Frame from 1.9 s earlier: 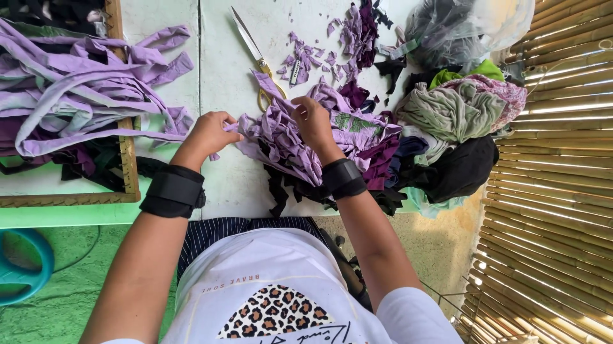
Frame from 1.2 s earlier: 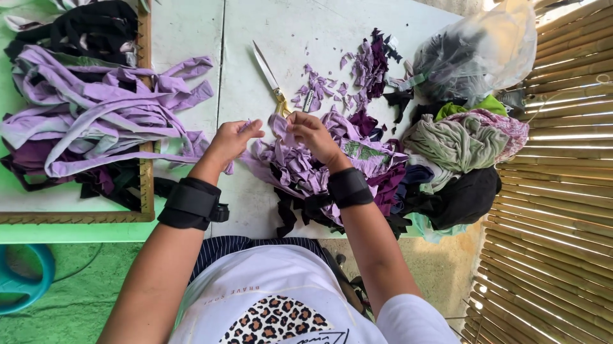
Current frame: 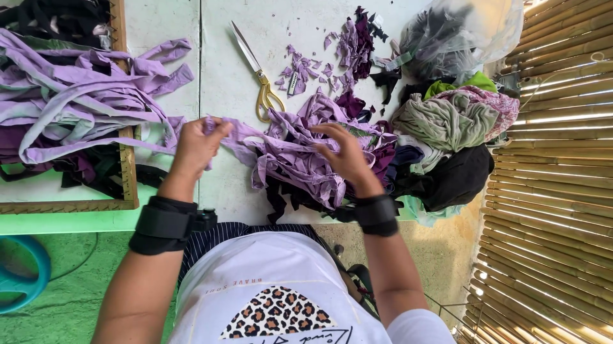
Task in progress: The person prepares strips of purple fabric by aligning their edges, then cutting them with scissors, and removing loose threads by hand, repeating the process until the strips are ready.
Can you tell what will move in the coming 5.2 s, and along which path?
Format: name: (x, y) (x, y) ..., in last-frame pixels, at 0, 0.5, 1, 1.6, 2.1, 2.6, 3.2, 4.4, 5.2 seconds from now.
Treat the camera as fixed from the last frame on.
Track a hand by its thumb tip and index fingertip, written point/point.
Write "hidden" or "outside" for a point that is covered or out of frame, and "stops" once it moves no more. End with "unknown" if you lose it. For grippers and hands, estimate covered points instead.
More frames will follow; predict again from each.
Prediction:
long lilac fabric strip: (235, 132) (225, 135) (256, 135) (267, 136) (276, 124) (277, 121) (274, 120) stops
left hand: (229, 127)/(229, 129) (230, 124)/(228, 131) (252, 125)/(247, 125) (260, 139)/(264, 132) (272, 127)/(273, 125) (275, 118)/(276, 114) (268, 113)/(271, 109) (271, 116)/(272, 116) (267, 125)/(265, 123)
right hand: (311, 148)/(308, 129) (239, 133)/(242, 123) (264, 131)/(263, 126) (279, 120)/(276, 122) (284, 123)/(279, 121) (282, 119)/(281, 115) (280, 112)/(279, 113) (279, 122)/(283, 114) (275, 122)/(272, 116)

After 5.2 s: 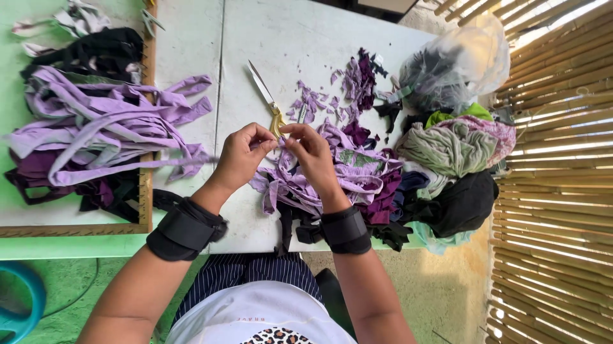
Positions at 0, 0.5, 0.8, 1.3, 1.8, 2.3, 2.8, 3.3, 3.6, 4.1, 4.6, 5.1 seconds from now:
long lilac fabric strip: (283, 146) (284, 153) (278, 152) (283, 149) (278, 158) (276, 153) (278, 149) (281, 149) (280, 145) (279, 149) stops
left hand: (277, 146)/(275, 144) (278, 142)/(283, 144) (274, 139)/(279, 139) (280, 140)/(283, 141) (278, 152)/(285, 146) (273, 147)/(274, 145) (276, 146)/(274, 144) (280, 140)/(279, 135) (279, 133)/(274, 133) (275, 137)/(280, 143) (287, 140)/(288, 144) (280, 139)/(284, 142)
right hand: (285, 144)/(282, 138) (286, 154)/(284, 147) (282, 165)/(279, 160) (289, 146)/(289, 145) (284, 150)/(282, 148) (281, 148)/(282, 144) (280, 143)/(280, 142) (284, 140)/(287, 139) (284, 140)/(285, 135) (287, 146)/(285, 138) (292, 145)/(296, 140) (288, 146)/(291, 141)

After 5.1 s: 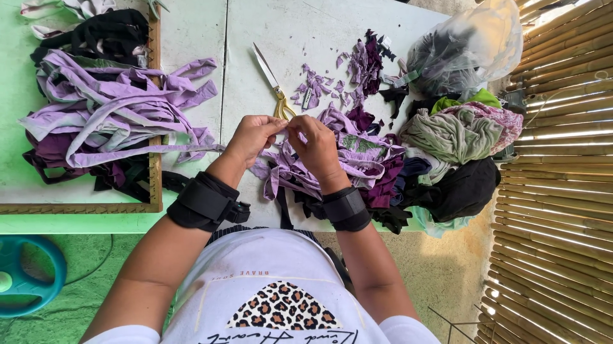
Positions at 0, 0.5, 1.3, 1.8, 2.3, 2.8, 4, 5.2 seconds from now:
long lilac fabric strip: (286, 132) (288, 134) (287, 133) (281, 149) (270, 153) (273, 171) (278, 171) (263, 146)
left hand: (284, 123)/(287, 126) (286, 127)/(288, 128) (289, 128)/(284, 124) (281, 149)/(270, 146) (274, 161)/(287, 142) (272, 169)/(270, 175) (281, 173)/(277, 168) (260, 137)/(257, 135)
right hand: (290, 130)/(293, 125) (293, 133)/(297, 128) (297, 131)/(293, 125) (283, 147)/(285, 159) (272, 157)/(272, 145) (272, 173)/(283, 170) (282, 167)/(282, 168) (285, 128)/(289, 121)

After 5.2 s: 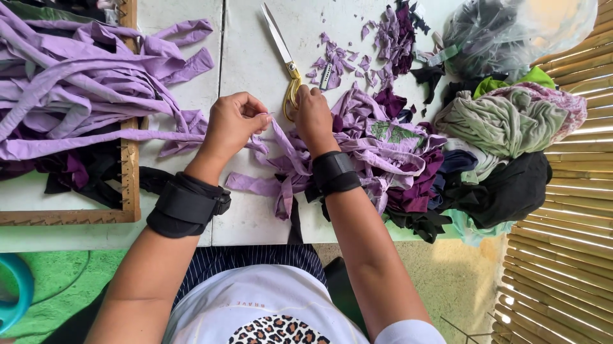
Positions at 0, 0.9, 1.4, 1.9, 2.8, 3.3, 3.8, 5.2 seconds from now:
gold-handled scissors: (291, 69) (351, 111) (359, 106) (359, 116) (358, 64) (361, 67) (353, 113) (314, 82)
long lilac fabric strip: (272, 126) (321, 94) (330, 96) (329, 102) (317, 114) (320, 120) (329, 96) (262, 156)
left hand: (268, 115)/(264, 112) (314, 85)/(313, 83) (327, 87)/(326, 87) (328, 96)/(327, 93) (317, 110)/(333, 96) (321, 109)/(323, 100) (328, 87)/(327, 79) (267, 157)/(268, 149)
right hand: (295, 107)/(300, 97) (348, 169)/(346, 131) (347, 160)/(352, 125) (357, 157)/(350, 132) (326, 112)/(341, 86) (330, 112)/(352, 85) (331, 157)/(341, 129) (305, 120)/(312, 90)

